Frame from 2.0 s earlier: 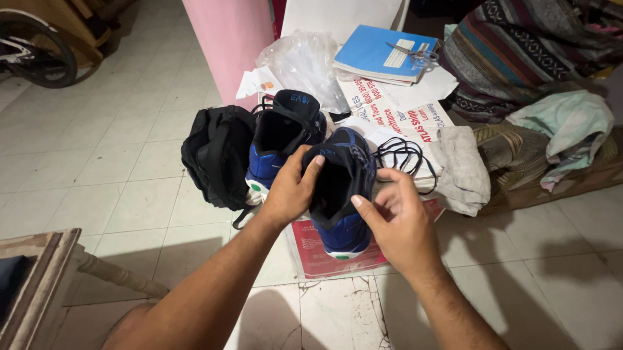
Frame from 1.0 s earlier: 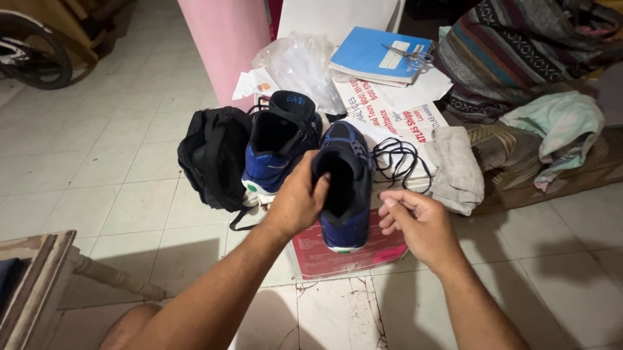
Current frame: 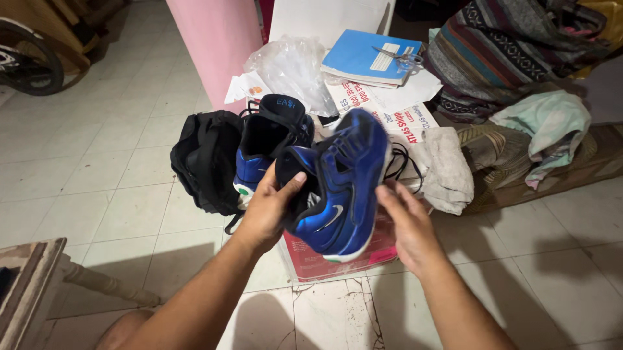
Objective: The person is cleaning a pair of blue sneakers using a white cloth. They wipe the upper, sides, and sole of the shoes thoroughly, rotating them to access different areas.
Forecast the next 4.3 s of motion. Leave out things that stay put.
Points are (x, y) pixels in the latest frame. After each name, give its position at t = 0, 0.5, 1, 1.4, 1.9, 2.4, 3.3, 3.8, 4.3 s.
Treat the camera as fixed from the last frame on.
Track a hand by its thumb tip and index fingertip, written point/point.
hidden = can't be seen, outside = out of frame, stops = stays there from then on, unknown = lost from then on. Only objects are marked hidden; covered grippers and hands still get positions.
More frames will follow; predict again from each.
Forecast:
blue sneaker without laces: (339, 187) (384, 185) (390, 181) (391, 181) (393, 180) (392, 180) (388, 183) (381, 183) (357, 190)
left hand: (302, 175)/(305, 158) (316, 179)/(321, 177) (344, 178)/(348, 184) (345, 178)/(336, 182) (342, 181)/(340, 166) (345, 179)/(349, 156) (336, 169)/(323, 157) (333, 172)/(327, 178) (317, 174)/(307, 180)
right hand: (385, 189)/(380, 179) (409, 186)/(407, 164) (400, 188)/(408, 160) (398, 189)/(409, 160) (398, 191)/(416, 157) (395, 194)/(409, 159) (398, 190)/(408, 161) (405, 184)/(413, 155) (409, 190)/(408, 164)

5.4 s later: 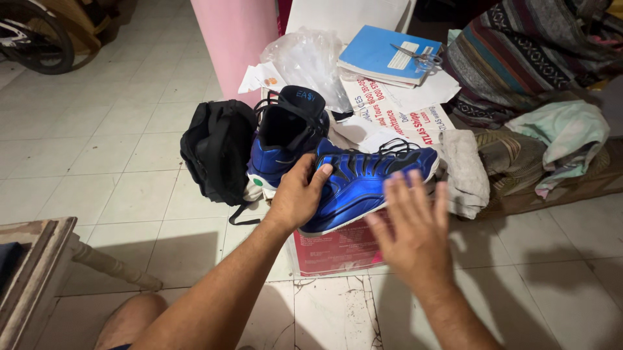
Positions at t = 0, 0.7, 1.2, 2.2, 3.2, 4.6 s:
blue sneaker without laces: (363, 185) (363, 184) (367, 182) (372, 188) (411, 196) (376, 179)
left hand: (328, 166)/(326, 162) (328, 167)/(326, 164) (329, 167)/(325, 163) (333, 176)/(328, 172) (376, 225)/(361, 200) (347, 204)/(338, 198)
right hand: (368, 215)/(389, 178) (378, 213)/(381, 183) (409, 193)/(445, 161) (413, 181)/(432, 151) (489, 197)/(490, 173) (372, 205)/(387, 182)

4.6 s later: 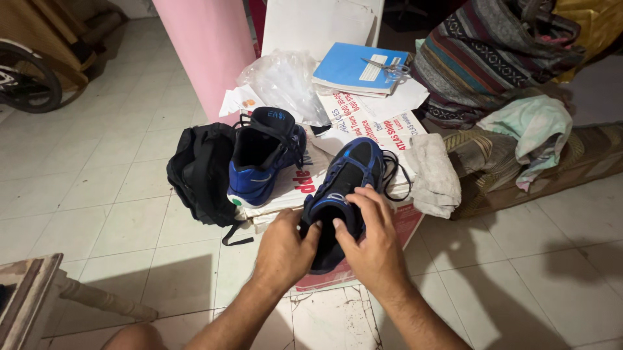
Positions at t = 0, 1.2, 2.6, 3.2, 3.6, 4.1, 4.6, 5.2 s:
blue sneaker without laces: (343, 196) (332, 197) (329, 198) (334, 196) (334, 197) (333, 199) stops
loose black shoelace: (393, 175) (382, 175) (403, 139) (378, 147) (337, 179) (343, 187) (344, 196) hidden
left hand: (318, 222)/(311, 217) (312, 200)/(308, 172) (315, 200)/(311, 172) (319, 198)/(317, 171) (321, 208)/(319, 182) (319, 206)/(317, 175) (315, 196)/(329, 163) (306, 168)/(308, 181)
right hand: (341, 222)/(352, 198) (403, 194)/(410, 182) (424, 120)/(430, 117) (398, 120)/(395, 120) (350, 161)/(353, 165) (362, 174)/(361, 175) (362, 182)/(364, 176) (360, 188)/(368, 178)

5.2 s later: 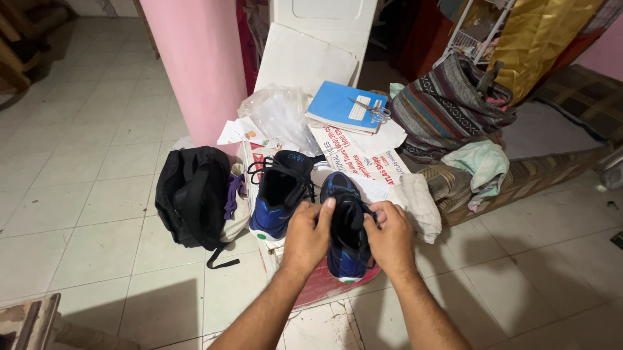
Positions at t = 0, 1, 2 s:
left hand: (332, 203)/(329, 212) (335, 216)/(324, 209) (341, 207)/(333, 209)

